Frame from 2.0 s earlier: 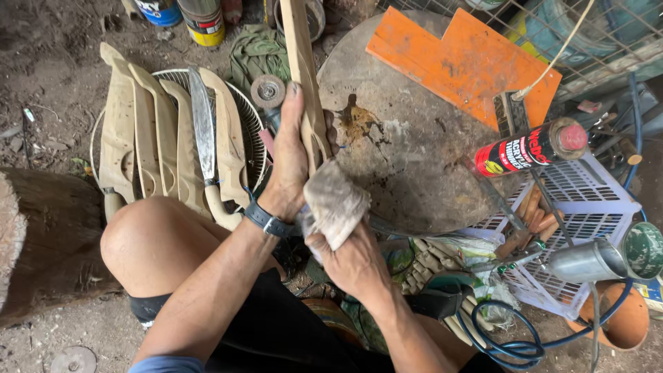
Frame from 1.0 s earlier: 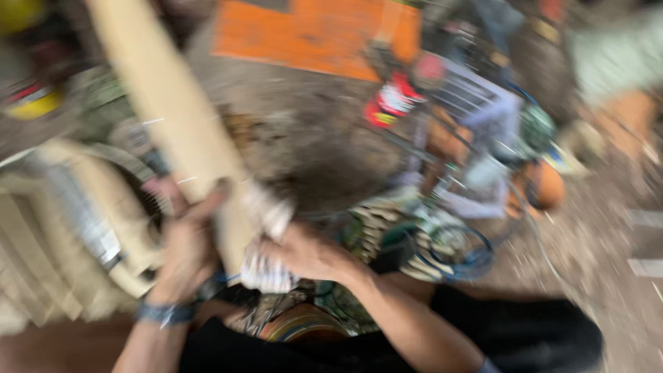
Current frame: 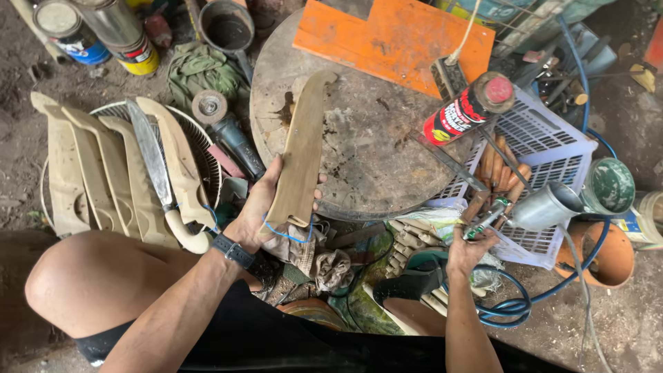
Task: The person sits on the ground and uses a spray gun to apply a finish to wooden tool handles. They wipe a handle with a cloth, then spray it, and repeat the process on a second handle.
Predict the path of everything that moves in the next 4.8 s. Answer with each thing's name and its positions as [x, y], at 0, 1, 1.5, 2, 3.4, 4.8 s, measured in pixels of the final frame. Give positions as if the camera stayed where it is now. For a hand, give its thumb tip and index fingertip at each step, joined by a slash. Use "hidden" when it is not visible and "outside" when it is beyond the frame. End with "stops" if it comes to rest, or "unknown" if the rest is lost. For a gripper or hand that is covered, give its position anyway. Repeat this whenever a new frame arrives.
curved wooden sheath with blue cord: [302, 153] [312, 75] [305, 105] [288, 102] [310, 100] [316, 88]
silver spray gun with metal cup: [508, 210] [627, 243] outside outside [568, 152] [474, 214]
left hand: [277, 156]/[318, 166] [301, 166]/[304, 121] [308, 161]/[294, 114] [296, 163]/[290, 130] [319, 186]/[310, 139] [321, 180]/[310, 131]
right hand: [456, 222]/[487, 224] [547, 234]/[587, 223] [571, 220]/[623, 204] [556, 228]/[595, 190] [472, 188]/[492, 137] [414, 231]/[416, 206]

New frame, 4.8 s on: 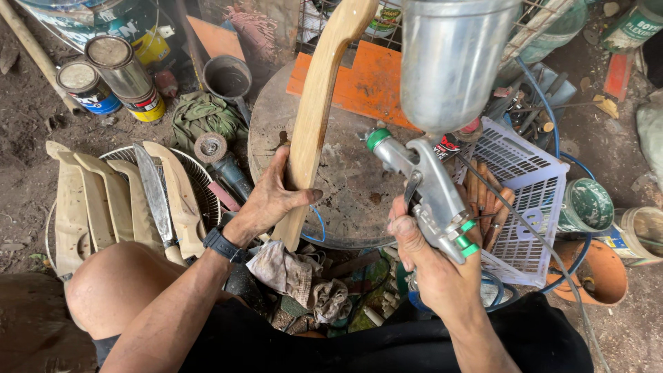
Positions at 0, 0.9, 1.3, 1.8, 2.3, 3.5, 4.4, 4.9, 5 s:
curved wooden sheath with blue cord: [311, 119] [319, 140] [314, 137] [306, 141] [301, 142] [294, 139] [297, 151] [301, 132] [300, 130]
silver spray gun with metal cup: [433, 176] [522, 146] [493, 165] [538, 149] [521, 166] [509, 193] [546, 184] [503, 206] [472, 202]
left hand: [319, 196]/[307, 156] [320, 207]/[304, 164] [318, 204]/[299, 164] [280, 174]/[289, 147] [272, 165]/[282, 137] [261, 162]/[270, 127] [269, 162]/[276, 131] [320, 186]/[294, 132] [319, 188]/[297, 136]
right hand: [400, 219]/[401, 201] [469, 192]/[485, 149] [450, 208]/[456, 175] [497, 194]/[493, 167] [485, 211]/[484, 161] [471, 240]/[466, 197] [506, 229]/[495, 192] [458, 246]/[475, 188] [432, 242]/[428, 214]

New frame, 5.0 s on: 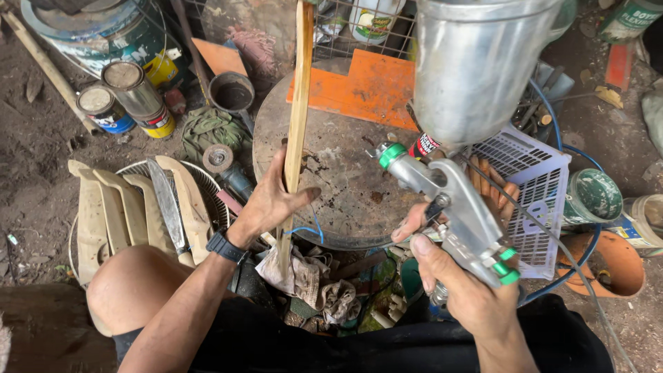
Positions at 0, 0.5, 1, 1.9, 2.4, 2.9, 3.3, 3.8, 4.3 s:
curved wooden sheath with blue cord: [296, 140] [296, 135] [297, 136] [303, 124] [304, 124] [315, 143] [309, 152] [297, 152] [286, 149]
silver spray gun with metal cup: [456, 197] [394, 212] [404, 206] [380, 221] [406, 203] [428, 195] [402, 213] [375, 236] [364, 241]
left hand: [317, 194]/[294, 146] [311, 177]/[292, 150] [317, 185]/[296, 140] [318, 182]/[300, 138] [316, 192]/[303, 140] [318, 206]/[307, 155] [315, 219]/[304, 169] [311, 214]/[300, 170] [306, 197]/[282, 163]
right hand: [420, 237]/[416, 210] [374, 248]/[376, 202] [377, 240]/[376, 205] [360, 257]/[364, 236] [381, 241]/[386, 214] [396, 227]/[402, 195] [373, 248]/[377, 223] [354, 270]/[360, 248] [346, 272]/[345, 248]

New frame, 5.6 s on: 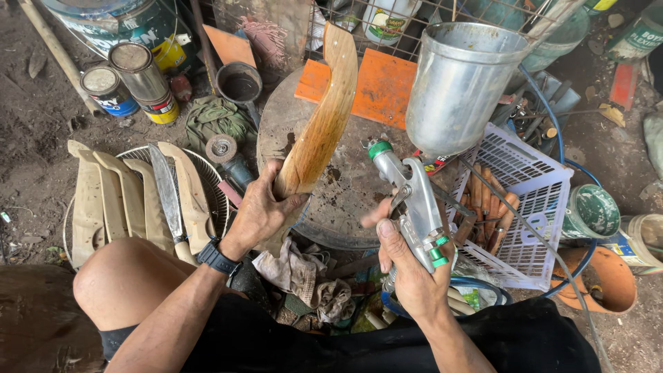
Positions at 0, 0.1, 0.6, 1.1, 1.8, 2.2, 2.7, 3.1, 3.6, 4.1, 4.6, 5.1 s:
curved wooden sheath with blue cord: [311, 150] [311, 149] [304, 136] [281, 131] [314, 154] [315, 159] [316, 160] [313, 157] [305, 144] [301, 140] [303, 142] [295, 135]
silver spray gun with metal cup: [417, 192] [416, 192] [392, 209] [391, 214] [414, 194] [427, 187] [439, 179] [437, 185] [411, 197] [415, 188] [405, 191] [379, 214]
left hand: [305, 198]/[292, 176] [305, 197]/[292, 173] [305, 189]/[288, 164] [293, 173]/[282, 145] [303, 208]/[308, 173] [298, 209]/[308, 183] [297, 209]/[302, 195] [295, 205]/[302, 185] [297, 201]/[302, 167] [301, 204]/[305, 167] [301, 202]/[307, 174] [300, 190]/[297, 147]
right hand: [387, 225]/[385, 200] [386, 227]/[390, 203] [366, 243]/[373, 229] [366, 245]/[359, 223] [384, 224]/[385, 205] [393, 218]/[396, 197] [402, 212]/[404, 186] [402, 217]/[405, 199] [384, 230]/[382, 203] [388, 221]/[385, 187] [379, 227]/[376, 211] [358, 249]/[359, 231]

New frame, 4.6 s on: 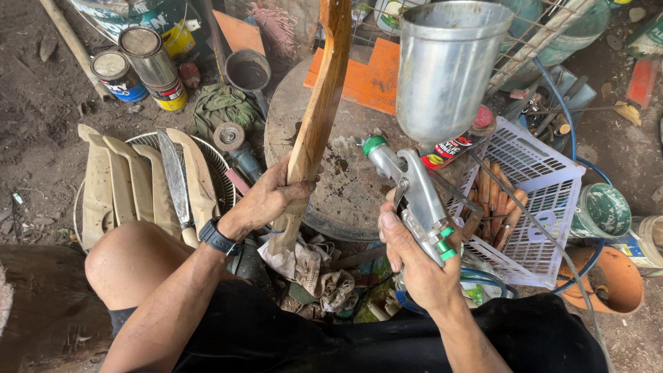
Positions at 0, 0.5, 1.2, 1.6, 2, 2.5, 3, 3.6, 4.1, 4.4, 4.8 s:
curved wooden sheath with blue cord: [314, 130] [306, 121] [316, 124] [323, 135] [320, 144] [316, 130] [317, 105] [315, 100] [321, 103] [328, 108] [334, 113]
silver spray gun with metal cup: [417, 181] [390, 204] [420, 178] [460, 162] [505, 153] [451, 168] [395, 190] [376, 201] [403, 182] [424, 168] [481, 143]
left hand: [310, 189]/[316, 162] [309, 178]/[307, 134] [308, 188]/[310, 145] [306, 198]/[311, 162] [304, 197]/[303, 167] [300, 182]/[295, 156] [307, 163]/[295, 135] [312, 157]/[292, 125] [310, 163]/[296, 137] [311, 169]/[298, 140] [314, 177]/[301, 141]
right hand: [390, 217]/[387, 200] [367, 238]/[368, 221] [389, 214]/[388, 198] [417, 200]/[418, 185] [449, 190]/[456, 152] [410, 205]/[413, 185] [370, 225]/[374, 207] [358, 236]/[358, 215] [375, 217]/[379, 196] [390, 205]/[393, 183] [431, 182]/[437, 156]

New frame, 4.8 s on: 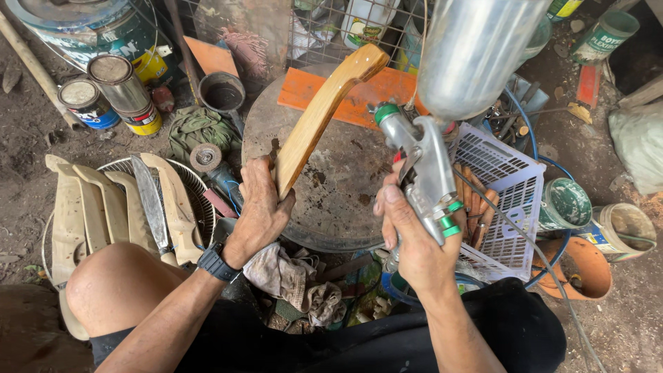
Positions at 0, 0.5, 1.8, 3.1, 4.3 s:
curved wooden sheath with blue cord: [305, 135] [299, 142] [262, 150] [259, 167] [272, 153]
silver spray gun with metal cup: [432, 153] [469, 146] [423, 192] [429, 164] [392, 169]
left hand: [290, 196]/[275, 162] [294, 194]/[279, 169] [268, 168]/[265, 149] [255, 163]/[251, 160] [256, 166]/[272, 170]
right hand: [392, 192]/[397, 167] [423, 183]/[431, 146] [397, 238]/[388, 217] [396, 204]/[390, 168] [368, 208]/[366, 182]

